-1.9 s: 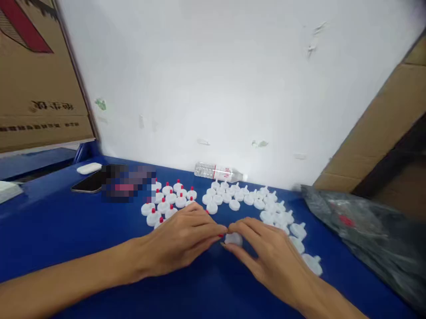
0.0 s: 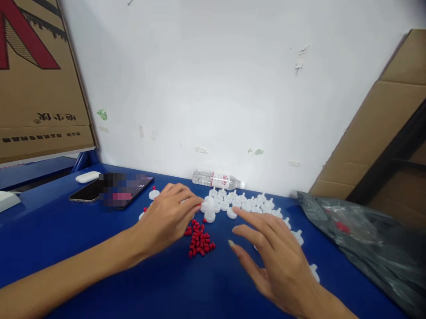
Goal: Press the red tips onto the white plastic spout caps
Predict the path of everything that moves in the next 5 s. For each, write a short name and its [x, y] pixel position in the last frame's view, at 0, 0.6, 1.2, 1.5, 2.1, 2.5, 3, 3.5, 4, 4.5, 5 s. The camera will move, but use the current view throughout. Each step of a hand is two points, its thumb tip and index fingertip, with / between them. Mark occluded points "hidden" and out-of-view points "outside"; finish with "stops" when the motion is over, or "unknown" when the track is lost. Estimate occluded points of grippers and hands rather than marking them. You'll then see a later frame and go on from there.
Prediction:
white plastic spout cap: [207, 205] [196, 203] stops
white plastic spout cap: [210, 216] [210, 216] [210, 216] [210, 216] [210, 216] [210, 216] [212, 219] [224, 240] [231, 246] [232, 239] [232, 248]
left hand: [198, 205]/[203, 205] [190, 201]/[195, 202] [191, 200]/[192, 201] [177, 223]/[180, 222] [191, 214]/[191, 215] [193, 212]/[210, 204] [186, 218]/[212, 210] [206, 229]/[218, 228] [210, 232]/[227, 232] [212, 233]/[228, 233] [216, 243]/[221, 246]
right hand: [238, 243]/[234, 231] [238, 240]/[229, 232] [239, 240]/[230, 234] [236, 239]/[227, 235] [235, 242]/[226, 238] [235, 242]/[223, 236] [235, 242]/[222, 230] [225, 258]/[218, 241] [236, 252]/[221, 245] [239, 249]/[233, 243] [243, 257]/[234, 258]

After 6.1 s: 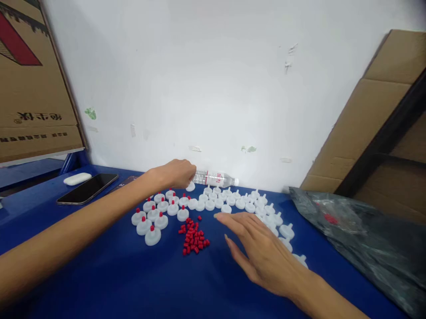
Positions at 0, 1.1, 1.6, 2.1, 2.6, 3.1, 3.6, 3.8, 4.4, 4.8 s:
white plastic spout cap: hidden [203, 196] [238, 221] [238, 219] [238, 219] [241, 217] [241, 216] [242, 216] [238, 218] [208, 203]
left hand: [183, 182]/[185, 185] [204, 201]/[201, 203] [239, 210]/[234, 215] [196, 215]/[201, 221] [194, 212]/[201, 215] [219, 207]/[226, 212] [235, 209]/[233, 210] [236, 210]/[235, 214] [231, 213]/[222, 227] [201, 196]/[203, 200]
right hand: [234, 240]/[217, 218] [233, 233]/[216, 220] [232, 224]/[234, 214] [233, 222]/[234, 208] [233, 222]/[233, 209] [236, 220]/[240, 212] [236, 222]/[244, 218] [239, 221]/[244, 214] [235, 223]/[237, 216] [227, 230]/[223, 206]

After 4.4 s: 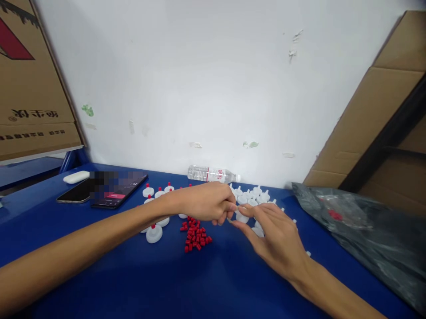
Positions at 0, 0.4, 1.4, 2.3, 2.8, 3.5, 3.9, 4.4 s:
white plastic spout cap: [242, 214] [209, 200] [202, 206] stops
white plastic spout cap: [228, 206] [228, 206] [225, 219] [231, 220] [235, 216] [238, 209] [240, 216] [231, 218]
small red tip: hidden hidden hidden hidden [215, 203] [229, 205] hidden hidden
left hand: [234, 210]/[225, 224] [203, 192]/[205, 196] [182, 211]/[190, 216] [185, 210]/[190, 215] [209, 207]/[215, 211] [228, 208]/[219, 215] [231, 217]/[222, 226] [225, 214]/[213, 223]
right hand: [239, 220]/[241, 213] [230, 227]/[225, 202] [227, 234]/[220, 219] [232, 226]/[226, 220] [238, 222]/[227, 219] [242, 216]/[242, 212] [252, 220]/[247, 230] [233, 226]/[239, 237]

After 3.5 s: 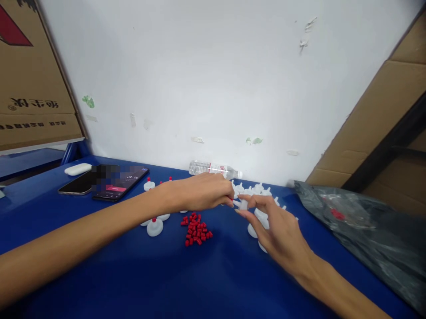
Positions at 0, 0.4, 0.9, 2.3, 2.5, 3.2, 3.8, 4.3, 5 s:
white plastic spout cap: [242, 205] [244, 212] [234, 213] [236, 208] [236, 210] [231, 215] stops
white plastic spout cap: hidden hidden hidden hidden hidden hidden [255, 227] [248, 213] [245, 205]
left hand: [231, 204]/[222, 210] [234, 212]/[225, 222] [228, 209]/[216, 218] [226, 208]/[214, 217] [202, 208]/[203, 212] [197, 204]/[200, 208] [192, 196]/[194, 202] [206, 192]/[208, 196] [237, 201]/[241, 203]
right hand: [245, 212]/[246, 208] [256, 216]/[251, 226] [236, 222]/[242, 233] [243, 220]/[230, 217] [240, 216]/[230, 211] [232, 225]/[224, 213] [243, 223]/[257, 224] [246, 217]/[240, 204] [243, 212]/[246, 181]

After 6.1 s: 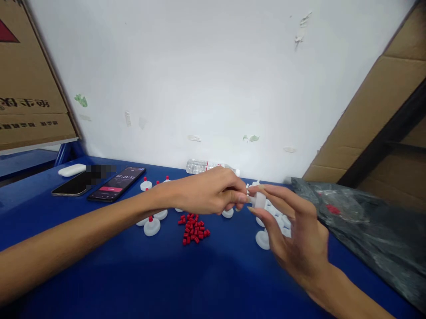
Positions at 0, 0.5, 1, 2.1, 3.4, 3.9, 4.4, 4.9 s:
white plastic spout cap: [259, 200] [211, 189] [209, 206] stops
white plastic spout cap: [264, 239] [264, 239] [254, 232] [245, 206] [245, 212] [246, 206] [249, 212] [242, 218]
small red tip: hidden [212, 187] [211, 199] stops
small red tip: hidden hidden hidden hidden hidden [235, 206] [242, 210] [246, 212]
left hand: [244, 199]/[237, 214] [212, 194]/[213, 198] [191, 196]/[193, 203] [199, 205]/[197, 206] [234, 206]/[224, 216] [227, 210]/[219, 214] [190, 208]/[201, 216] [193, 208]/[196, 214]
right hand: [256, 210]/[270, 187] [252, 199]/[251, 203] [240, 217]/[255, 226] [243, 210]/[241, 198] [240, 218]/[238, 203] [246, 208]/[241, 200] [246, 212]/[245, 213] [263, 207]/[274, 209]

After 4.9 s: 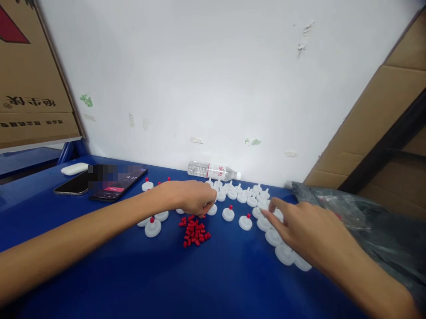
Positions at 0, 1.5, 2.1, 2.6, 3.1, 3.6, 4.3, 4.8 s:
white plastic spout cap: [277, 215] [231, 226] [233, 223] [231, 227] [230, 233] [226, 237] [235, 226] [229, 232]
small red tip: hidden hidden hidden [214, 224] [216, 227] [220, 227] [226, 228] [233, 224]
left hand: [195, 210]/[198, 216] [201, 216]/[215, 214] [202, 222]/[217, 221] [213, 227]/[218, 225] [213, 228]/[216, 226] [213, 237]/[207, 249] [201, 208]/[190, 217] [190, 204]/[183, 207]
right hand: [265, 211]/[276, 213] [228, 233]/[226, 213] [233, 229]/[229, 211] [230, 234]/[225, 214] [229, 243]/[226, 220] [226, 246]/[222, 224] [233, 226]/[229, 225] [235, 225]/[229, 226]

